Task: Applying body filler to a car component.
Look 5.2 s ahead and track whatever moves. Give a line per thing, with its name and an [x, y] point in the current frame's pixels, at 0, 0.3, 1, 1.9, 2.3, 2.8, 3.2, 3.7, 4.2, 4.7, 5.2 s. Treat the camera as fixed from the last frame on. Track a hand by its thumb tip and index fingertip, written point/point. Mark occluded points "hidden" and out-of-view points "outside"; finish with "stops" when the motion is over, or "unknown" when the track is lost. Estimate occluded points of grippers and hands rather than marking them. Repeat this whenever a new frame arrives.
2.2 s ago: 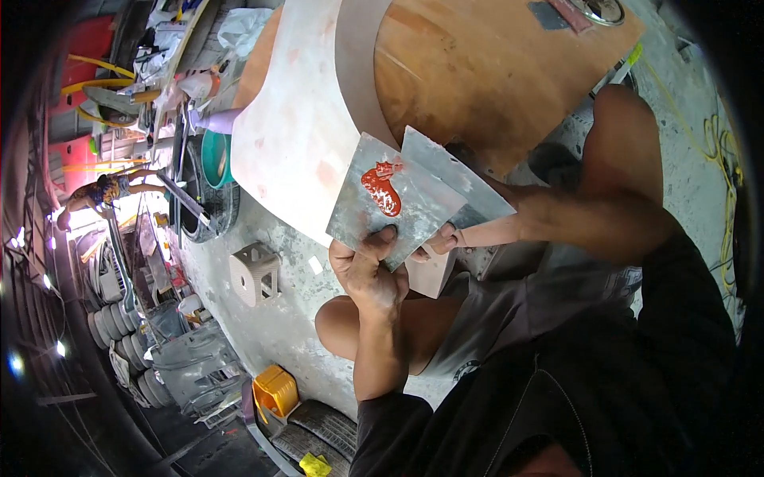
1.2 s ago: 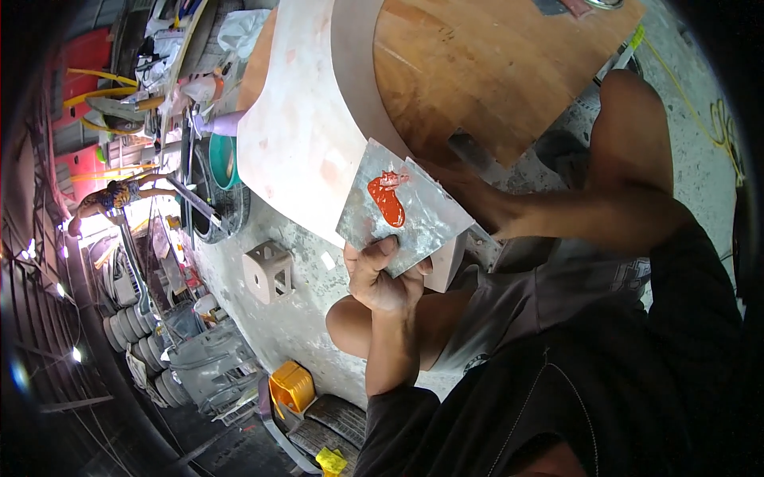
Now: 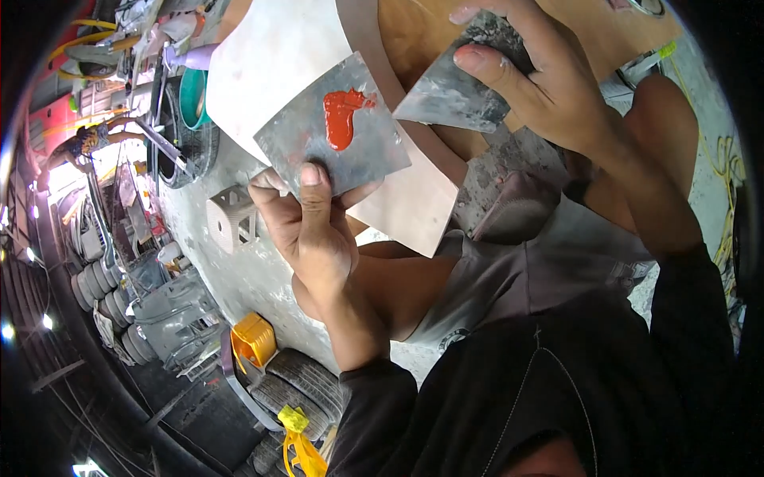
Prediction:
metal mixing plate with red paste: [334, 131] [351, 124] [281, 99] [265, 146] [263, 162] [264, 172] [260, 169] [256, 173] [322, 159] [383, 155] [390, 152]
gray metal spreader: [460, 86] [449, 85] [510, 73] [531, 99] [521, 101] [580, 70] [536, 103] [520, 115] [521, 44] [497, 63] [506, 118]
left hand: [307, 176]/[282, 148] [324, 158]/[303, 156] [253, 145]/[258, 119] [241, 195]/[250, 156] [237, 219]/[231, 178] [222, 234]/[223, 191] [235, 226]/[232, 177] [222, 219]/[229, 179] [282, 187]/[283, 161] [356, 170]/[342, 165] [345, 195]/[353, 169]
right hand: [462, 60]/[464, 17] [448, 77]/[455, 39] [514, 65]/[529, 36] [562, 134]/[531, 128] [516, 81]/[520, 62] [574, 44]/[585, 31] [571, 132]/[558, 128] [547, 120]/[528, 119] [507, 1]/outside [495, 60]/[496, 51] [544, 157]/[560, 164]

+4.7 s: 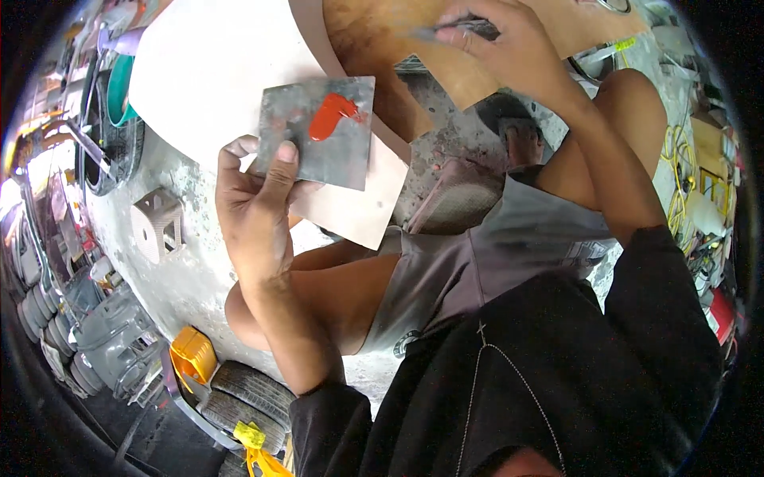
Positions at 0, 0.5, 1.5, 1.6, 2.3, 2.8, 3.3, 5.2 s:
metal mixing plate with red paste: [318, 129] [330, 116] [330, 116] [330, 116] [330, 116] [330, 116] [335, 115] [296, 127]
gray metal spreader: [456, 30] [474, 77] [501, 87] [491, 95] [478, 110] [467, 37] [487, 22] [487, 22]
long stirring blade with yellow-green handle: [609, 51] [609, 51] [609, 51] [609, 51] [609, 51] [609, 51] hidden [601, 70]
left hand: [285, 147]/[269, 143] [273, 170]/[282, 142] [444, 157]/[413, 125] [459, 163]/[415, 113] [477, 204]/[469, 197] [350, 189]/[350, 160] [289, 132]/[262, 119] [285, 173]/[253, 140]
right hand: [453, 28]/[454, 19] [509, 125]/[530, 130] [532, 82]/[513, 88] [527, 104]/[507, 104] [512, 122]/[497, 119] [480, 63]/[489, 56] [587, 14]/[582, 5] [625, 53]/[624, 46]

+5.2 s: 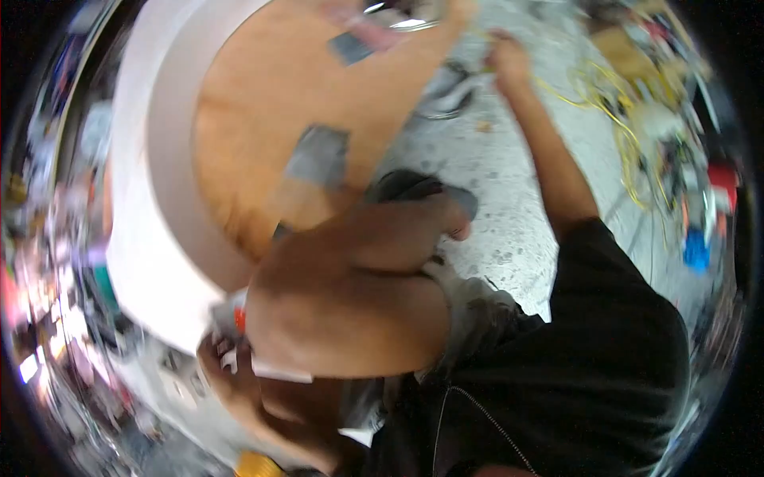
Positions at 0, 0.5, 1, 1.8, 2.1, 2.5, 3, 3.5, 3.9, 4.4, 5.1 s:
metal mixing plate with red paste: [233, 315] [252, 317] [233, 335] [293, 60] [377, 54] [404, 61] [409, 61] [402, 64] [395, 56] [403, 45] [401, 64]
long stirring blade with yellow-green handle: [472, 76] [477, 91] [468, 91] [521, 62] [536, 64] [535, 55] [512, 53] [528, 54] [503, 70] [486, 82] [486, 82]
left hand: [241, 348]/[212, 333] [248, 339]/[215, 325] [236, 361]/[219, 349] [287, 88]/[299, 73] [379, 68]/[385, 63] [403, 72]/[402, 62] [408, 75]/[411, 65] [400, 78]/[405, 71] [390, 71]/[397, 63] [393, 60]/[402, 53] [400, 79]/[399, 65]
right hand: [479, 45]/[474, 38] [515, 53]/[507, 48] [496, 58]/[492, 56] [601, 23]/[590, 18] [615, 32]/[606, 28] [622, 28]/[614, 25] [605, 20]/[595, 15] [639, 33]/[632, 29] [558, 32]/[547, 31] [516, 122]/[518, 116] [476, 191]/[472, 184]

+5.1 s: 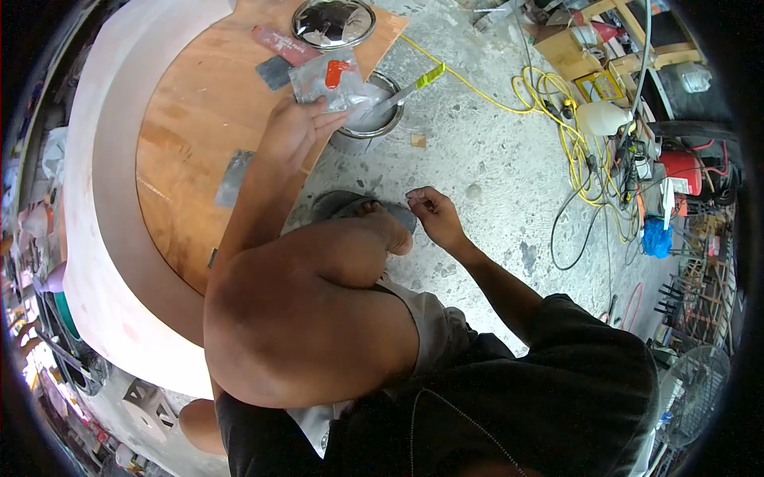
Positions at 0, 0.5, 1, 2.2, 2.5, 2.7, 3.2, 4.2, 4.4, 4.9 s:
metal mixing plate with red paste: [328, 81] [300, 41] [267, 12] [157, 350] [140, 351] [123, 367] [100, 352] [74, 347] [69, 364] [80, 336]
gray metal spreader: [235, 179] [235, 179] [235, 179] [242, 185] [246, 176] [222, 160] [99, 338] [108, 335] [93, 338] [88, 346]
left hand: [324, 98]/[326, 83] [282, 62]/[301, 50] [234, 42]/[261, 28] [161, 392]/[147, 344] [150, 399]/[128, 348] [141, 409]/[115, 363] [117, 380]/[103, 349] [93, 360]/[73, 356] [84, 376]/[70, 366] [100, 355]/[82, 333]
right hand: [412, 205]/[408, 198] [446, 156]/[439, 150] [527, 59]/[501, 40] [252, 193]/[251, 132] [252, 175]/[262, 126] [222, 168]/[223, 129] [106, 328]/[81, 288] [141, 307]/[117, 327] [128, 313]/[104, 332] [120, 329]/[96, 354]

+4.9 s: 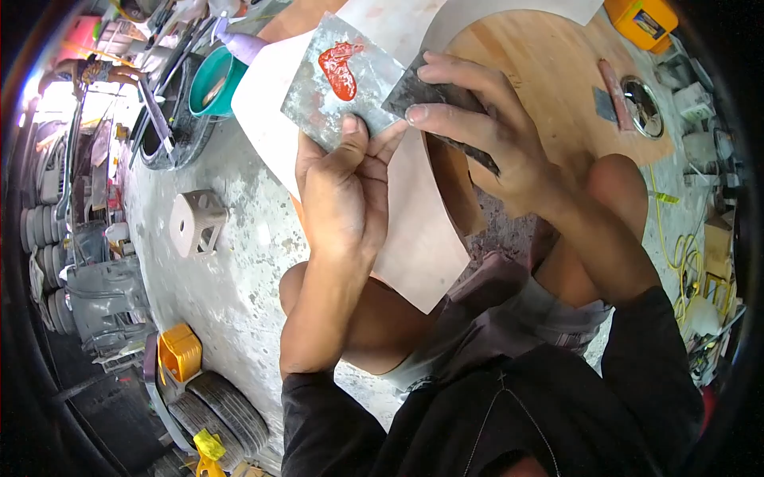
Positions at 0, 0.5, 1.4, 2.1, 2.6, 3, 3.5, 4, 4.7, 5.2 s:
metal mixing plate with red paste: [343, 83] [398, 154] [452, 249] [448, 233] [438, 228] [435, 193] [402, 147] [372, 148] [437, 205] [402, 144]
gray metal spreader: [436, 101] [537, 102] [500, 210] [517, 188] [498, 195] [513, 183] [492, 177] [476, 141] [488, 171] [488, 171]
left hand: [358, 123]/[338, 84] [385, 180]/[381, 139] [427, 244]/[443, 210] [415, 239]/[432, 195] [413, 236]/[427, 189] [401, 212]/[415, 166] [375, 192]/[393, 140] [354, 193]/[363, 141] [424, 219]/[432, 183] [387, 185]/[396, 142]
right hand: [447, 134]/[423, 117] [562, 115]/[525, 79] [525, 261]/[494, 243] [545, 231]/[509, 210] [528, 245]/[494, 226] [537, 225]/[498, 186] [509, 225]/[487, 151] [492, 178]/[462, 155] [521, 217]/[487, 199] [505, 223]/[479, 163]

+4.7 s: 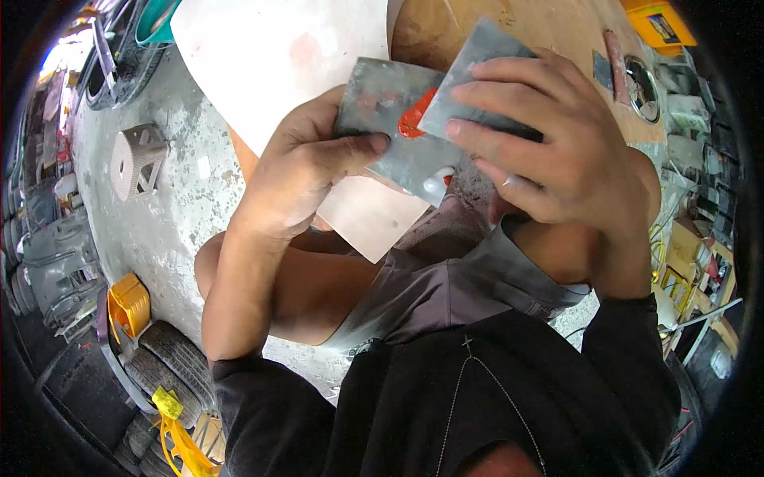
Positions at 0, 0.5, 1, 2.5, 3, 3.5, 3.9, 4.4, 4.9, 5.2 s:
metal mixing plate with red paste: [400, 125] [363, 39] [312, 16] [396, 83] [398, 73] [387, 66] [352, 37] [325, 48] [321, 15] outside
gray metal spreader: [480, 86] [495, 74] [489, 23] [497, 78] [494, 66] [483, 62] [467, 69] [472, 52] [450, 61] [464, 37]
left hand: [382, 141]/[396, 98] [333, 87]/[355, 40] [310, 62]/[285, 24] [384, 99]/[387, 74] [385, 94]/[388, 67] [374, 88]/[383, 60] [338, 73]/[344, 42] [316, 84]/[310, 50] [319, 56]/[292, 36] [257, 24]/outside
right hand: [510, 157]/[472, 124] [507, 154]/[482, 61] [496, 74]/[463, 13] [529, 165]/[482, 128] [508, 147]/[470, 110] [504, 144]/[461, 104] [475, 134]/[445, 72] [475, 101]/[444, 45] [450, 124]/[412, 62] [463, 111]/[420, 40]

